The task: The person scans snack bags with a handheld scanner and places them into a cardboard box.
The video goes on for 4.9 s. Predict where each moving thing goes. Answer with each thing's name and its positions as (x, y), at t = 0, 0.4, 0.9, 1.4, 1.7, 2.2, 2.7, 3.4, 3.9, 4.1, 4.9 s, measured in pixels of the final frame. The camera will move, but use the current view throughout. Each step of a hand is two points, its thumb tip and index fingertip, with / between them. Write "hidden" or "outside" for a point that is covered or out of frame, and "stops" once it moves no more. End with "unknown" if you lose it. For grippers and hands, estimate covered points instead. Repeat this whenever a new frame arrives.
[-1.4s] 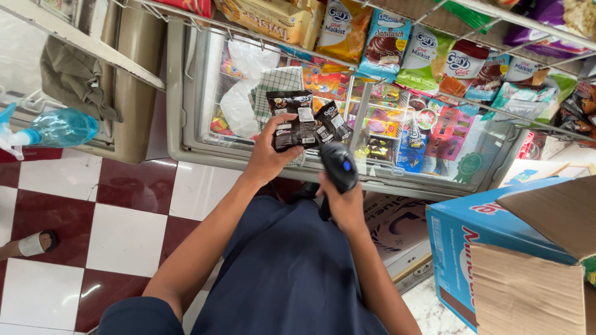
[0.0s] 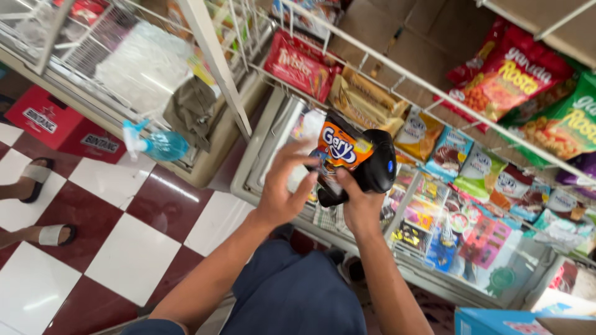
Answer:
black handheld barcode scanner: (376, 163) (384, 105) (339, 44) (328, 15) (326, 18) (335, 23) (388, 198) (392, 217) (382, 212) (365, 204) (339, 185)
orange and black Gery snack bag: (339, 151) (317, 49) outside outside outside outside hidden hidden hidden hidden hidden
small black snack bag with white labels: (367, 194) (367, 194) (367, 194) (367, 194) (367, 194) hidden hidden (372, 201) (346, 198) (326, 203) (312, 207)
left hand: (318, 179)/(320, 163) (303, 76)/(303, 56) outside outside outside outside (342, 193)/(342, 191) (360, 197)/(354, 194) (327, 196)/(330, 196) (323, 190)/(325, 189) (312, 200)/(310, 195)
right hand: (338, 170)/(355, 151) (344, 116)/(361, 91) (308, 61)/(320, 49) (311, 38)/outside (312, 41)/outside (313, 42)/outside (369, 198)/(374, 194) (374, 214)/(381, 213) (360, 213)/(371, 207) (344, 210)/(353, 202) (324, 198)/(330, 194)

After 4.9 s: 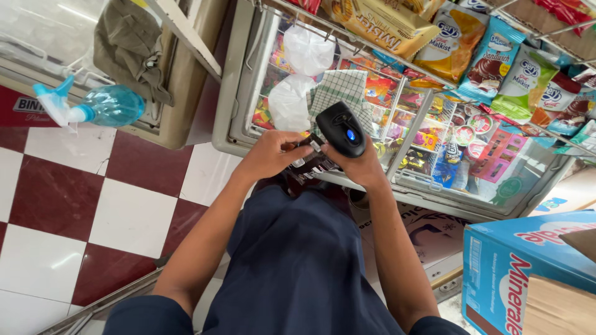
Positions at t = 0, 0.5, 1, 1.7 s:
black handheld barcode scanner: (341, 129) (349, 118) (309, 150) (305, 151)
small black snack bag with white labels: (310, 160) (303, 145) (295, 124) (293, 121)
left hand: (310, 152)/(307, 146) (294, 136)/(297, 132) (283, 125)/(288, 120) (282, 126)/(286, 119)
right hand: (324, 149)/(331, 141) (327, 129)/(337, 130) (292, 162)/(296, 163) (287, 165)/(290, 166)

